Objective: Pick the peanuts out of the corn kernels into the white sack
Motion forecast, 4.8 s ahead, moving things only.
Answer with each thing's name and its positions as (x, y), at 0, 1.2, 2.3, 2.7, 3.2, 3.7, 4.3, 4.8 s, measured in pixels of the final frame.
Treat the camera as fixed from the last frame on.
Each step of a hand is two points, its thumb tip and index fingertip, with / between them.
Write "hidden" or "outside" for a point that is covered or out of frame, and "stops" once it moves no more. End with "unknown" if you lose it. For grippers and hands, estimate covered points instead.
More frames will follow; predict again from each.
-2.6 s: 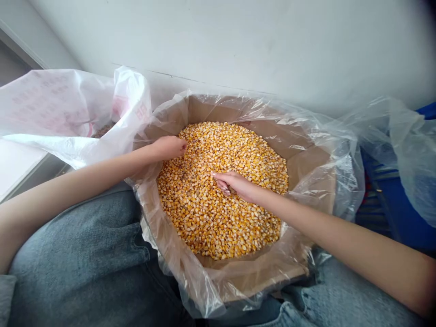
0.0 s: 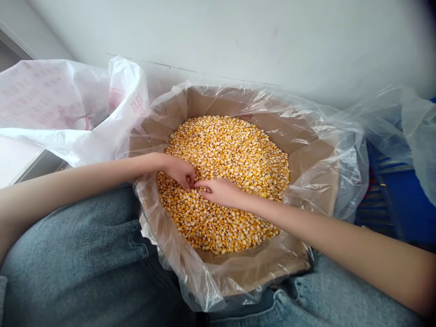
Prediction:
handful of peanuts: hidden (185, 167) hidden hidden hidden hidden hidden (183, 144)
left hand: (189, 191)/(190, 191) (199, 168)/(191, 171) (186, 172)/(186, 173) (181, 174)/(184, 175) (181, 176)/(181, 177) (185, 178)/(180, 178) (191, 170)/(190, 173) (191, 133)/(196, 147)
right hand: (201, 192)/(194, 187) (201, 185)/(203, 187) (192, 207)/(186, 200) (189, 205)/(189, 202) (190, 207)/(186, 204) (188, 205)/(184, 205) (197, 197)/(194, 199) (189, 191)/(199, 202)

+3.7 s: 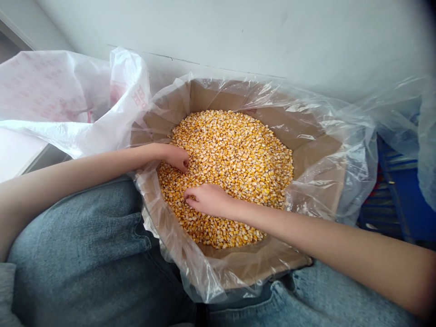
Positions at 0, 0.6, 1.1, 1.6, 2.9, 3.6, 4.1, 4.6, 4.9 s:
handful of peanuts: hidden hidden (185, 139) (183, 147) hidden hidden hidden hidden hidden
left hand: (187, 173)/(182, 173) (194, 164)/(192, 168) (193, 127)/(198, 141) (200, 148)/(193, 153) (185, 173)/(189, 174) (185, 176)/(188, 177) (185, 176)/(185, 179) stops
right hand: (190, 200)/(186, 199) (199, 192)/(196, 193) (191, 185)/(200, 196) (188, 187)/(198, 200) (211, 213)/(204, 218) (197, 196)/(187, 180) (189, 193)/(184, 179) (185, 180)/(186, 185) (182, 180)/(186, 185)

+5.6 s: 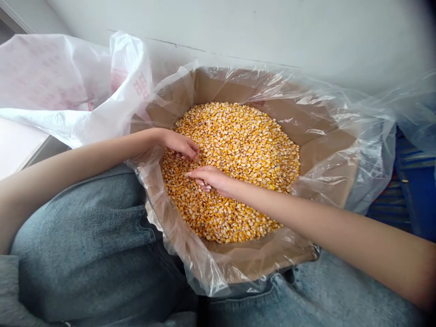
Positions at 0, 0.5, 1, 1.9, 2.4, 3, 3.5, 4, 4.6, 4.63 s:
handful of peanuts: hidden (183, 149) (187, 141) hidden hidden hidden hidden hidden hidden hidden
handful of peanuts: (206, 184) (207, 190) (209, 184) (239, 150) hidden hidden hidden hidden hidden hidden
left hand: (199, 163)/(195, 164) (202, 155)/(200, 156) (203, 143)/(199, 147) (204, 127)/(208, 125) (200, 109)/(201, 106) (208, 123)/(213, 127) (212, 152)/(221, 154) (215, 139)/(214, 145) (201, 187)/(193, 183) (201, 188)/(194, 183)
right hand: (187, 175)/(197, 181) (190, 185)/(192, 185) (199, 180)/(196, 183) (228, 144)/(222, 136) (278, 125)/(276, 117) (251, 134)/(240, 130) (229, 164)/(223, 167) (219, 155)/(213, 154) (214, 162)/(209, 159) (214, 162)/(209, 159)

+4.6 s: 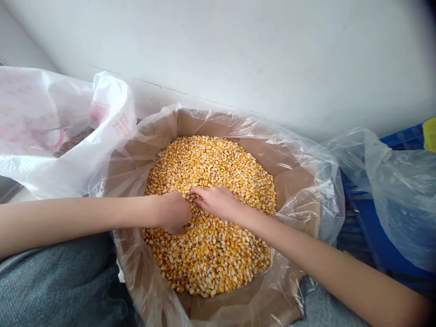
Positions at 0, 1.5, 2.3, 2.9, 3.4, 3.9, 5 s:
left hand: (183, 231)/(176, 224) (194, 160)/(194, 164) (198, 164)/(201, 164) (206, 164)/(204, 166) (201, 158)/(195, 161) (197, 156)/(191, 160) (201, 159)/(201, 165)
right hand: (197, 200)/(192, 195) (231, 152)/(225, 165) (211, 168)/(206, 165) (207, 171)/(204, 162) (218, 168)/(214, 165) unknown

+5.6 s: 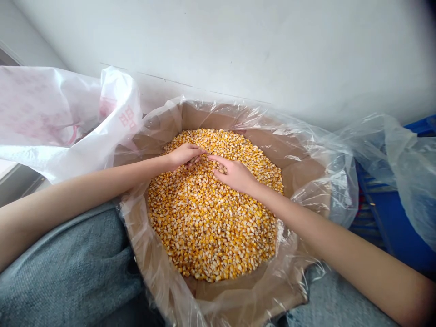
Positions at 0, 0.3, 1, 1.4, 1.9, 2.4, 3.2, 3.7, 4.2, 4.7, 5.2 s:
left hand: (206, 152)/(206, 158) (204, 164)/(203, 163) (206, 151)/(200, 157) (207, 152)/(201, 157) (208, 153)/(202, 159) (212, 160)/(204, 165) (212, 159)/(205, 163) (211, 159)/(207, 162) (210, 163)/(210, 163) stops
right hand: (215, 171)/(208, 158) (216, 171)/(211, 163) (214, 174)/(208, 159) (213, 174)/(208, 154) (212, 172)/(209, 152) (214, 166)/(209, 159) (215, 164)/(210, 160) (216, 164)/(210, 160) (216, 163)/(212, 165) (217, 163)/(212, 163) (216, 163)/(214, 166)

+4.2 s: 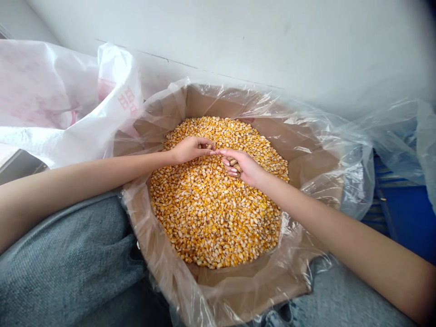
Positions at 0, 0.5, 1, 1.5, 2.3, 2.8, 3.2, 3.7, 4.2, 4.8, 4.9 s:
left hand: (215, 153)/(214, 153) (214, 151)/(215, 150) (215, 153)/(215, 151) (217, 154)/(215, 152) (215, 159)/(215, 155) (215, 163)/(213, 159) (214, 163)/(212, 158) (216, 157)/(213, 156) (212, 135)/(203, 146) (210, 128)/(203, 140) (209, 125)/(204, 138)

